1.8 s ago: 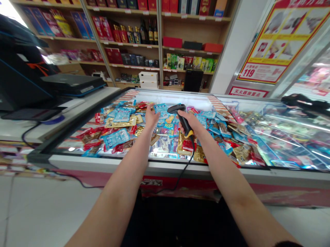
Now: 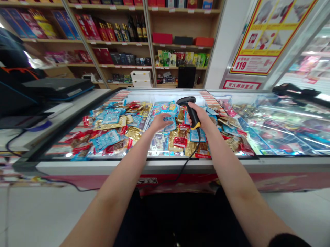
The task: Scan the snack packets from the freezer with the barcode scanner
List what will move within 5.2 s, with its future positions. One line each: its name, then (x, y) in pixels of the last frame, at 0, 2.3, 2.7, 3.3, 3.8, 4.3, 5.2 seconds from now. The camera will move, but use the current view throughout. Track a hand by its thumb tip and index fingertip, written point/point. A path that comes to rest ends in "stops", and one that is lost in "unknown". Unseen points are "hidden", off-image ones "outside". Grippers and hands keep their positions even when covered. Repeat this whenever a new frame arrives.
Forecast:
black and yellow barcode scanner: (191, 110) (176, 112) (178, 113) (178, 112) (179, 112) (181, 110) (184, 108)
red snack packet: hidden hidden (143, 121) (147, 122) (154, 121) (159, 107) (164, 106)
right hand: (188, 103)/(186, 110) (171, 105)/(171, 112) (174, 104)/(174, 112) (173, 103)/(174, 112) (174, 104)/(174, 111) (177, 101)/(176, 109) (180, 98)/(178, 107)

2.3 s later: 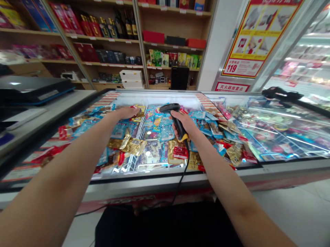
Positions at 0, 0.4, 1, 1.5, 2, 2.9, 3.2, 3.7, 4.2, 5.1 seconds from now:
black and yellow barcode scanner: (176, 119) (178, 120) (178, 119) (178, 118) (181, 116) (184, 114) (184, 115) (184, 115) (185, 108) (199, 107)
red snack packet: hidden (137, 129) (142, 130) (150, 128) (156, 113) (161, 112) (160, 112) (160, 111) (162, 111) (177, 114)
right hand: (170, 111)/(170, 119) (173, 110)/(173, 118) (172, 109)/(173, 118) (173, 110)/(173, 118) (176, 107)/(175, 115) (180, 104)/(178, 114) (180, 104)/(178, 115) (180, 104)/(178, 115) (180, 96)/(179, 107) (198, 95)/(193, 106)

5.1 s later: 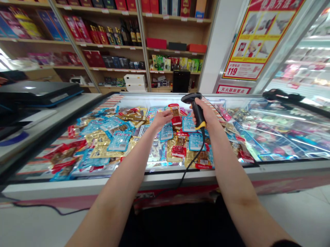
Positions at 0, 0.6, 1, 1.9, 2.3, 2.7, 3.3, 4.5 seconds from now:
black and yellow barcode scanner: (196, 108) (185, 115) (173, 117) (177, 117) (184, 113) (183, 114) (182, 114) (211, 112)
red snack packet: (175, 115) (176, 123) (176, 123) (176, 123) (176, 123) (176, 123) (176, 123) hidden
gold snack packet: hidden hidden (137, 116) (142, 115) (158, 114) (158, 114) hidden (193, 117)
left hand: (175, 116)/(175, 114) (151, 114)/(150, 112) (132, 114)/(124, 115) (142, 115)/(141, 110) (158, 115)/(153, 112) (160, 114)/(153, 113) unknown
right hand: (195, 97)/(191, 107) (183, 106)/(181, 115) (169, 109)/(168, 117) (175, 107)/(172, 116) (182, 104)/(179, 113) (179, 104)/(178, 114) (178, 103)/(177, 115) (212, 100)/(205, 109)

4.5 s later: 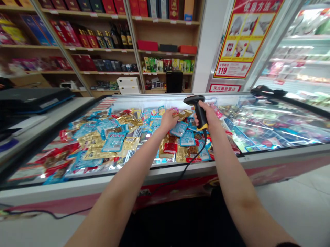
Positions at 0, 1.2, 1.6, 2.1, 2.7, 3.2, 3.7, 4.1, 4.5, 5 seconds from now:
black and yellow barcode scanner: (199, 110) (162, 118) (163, 117) (168, 115) (173, 118) (179, 120) (184, 121) (193, 120) (205, 121) (193, 127)
gold snack packet: (134, 116) (127, 117) (134, 114) (146, 116) (148, 118) (152, 121) (156, 122) (161, 122) (185, 119) hidden
left hand: (177, 117)/(179, 114) (127, 119)/(124, 114) (127, 112)/(124, 112) (142, 115)/(140, 114) (143, 116)/(140, 115) (147, 117)/(143, 116) (151, 117)/(147, 117) (155, 118)/(150, 118) (182, 115)/(176, 113) (165, 124)/(164, 118)
right hand: (198, 99)/(192, 107) (158, 110)/(157, 118) (159, 108)/(158, 117) (164, 105)/(162, 115) (169, 107)/(168, 118) (174, 109)/(173, 121) (179, 112)/(178, 124) (190, 109)/(187, 120) (204, 111)/(200, 119) (191, 118)/(189, 126)

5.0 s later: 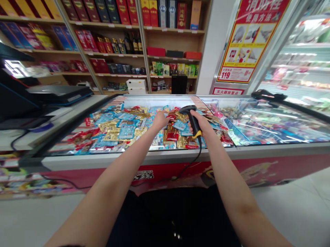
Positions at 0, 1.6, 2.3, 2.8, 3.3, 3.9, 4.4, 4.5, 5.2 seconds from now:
black and yellow barcode scanner: (192, 119) (175, 124) (175, 127) (175, 127) (189, 124) (204, 121) (178, 121) (170, 123) (166, 125)
blue snack packet: hidden (159, 117) (159, 119) (159, 119) (166, 115) (184, 118) hidden hidden hidden
left hand: (169, 118)/(168, 114) (159, 116)/(156, 116) (157, 119)/(156, 117) (157, 119)/(156, 118) (167, 115)/(165, 113) (183, 116)/(185, 110) (145, 116)/(143, 113) (137, 118)/(131, 115) (131, 116)/(128, 109)
right hand: (191, 111)/(188, 118) (172, 117)/(171, 124) (171, 119)/(171, 127) (171, 121)/(171, 128) (186, 117)/(184, 123) (204, 114)/(200, 120) (175, 114)/(174, 120) (166, 115)/(166, 122) (163, 118)/(163, 124)

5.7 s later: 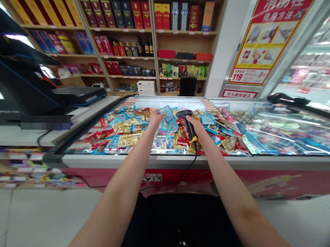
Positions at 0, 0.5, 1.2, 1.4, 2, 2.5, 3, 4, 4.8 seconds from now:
black and yellow barcode scanner: (189, 123) (191, 123) (189, 119) (189, 119) (187, 119) (189, 120) (187, 120) (211, 120) (193, 123)
blue snack packet: (166, 113) (171, 120) (175, 118) (174, 118) (175, 118) (175, 118) (173, 118) (190, 112) (209, 118)
left hand: (168, 115)/(164, 112) (171, 122)/(171, 115) (174, 120)/(169, 118) (173, 120)/(169, 119) (173, 120)/(169, 119) (174, 120)/(169, 119) (171, 119)/(167, 117) (186, 116)/(183, 110) (167, 118)/(166, 117)
right hand: (185, 116)/(184, 123) (187, 114)/(188, 123) (187, 111)/(184, 119) (187, 110)/(184, 118) (186, 110)/(182, 119) (188, 111)/(185, 119) (186, 110)/(182, 119) (213, 112)/(207, 118) (191, 115)/(188, 122)

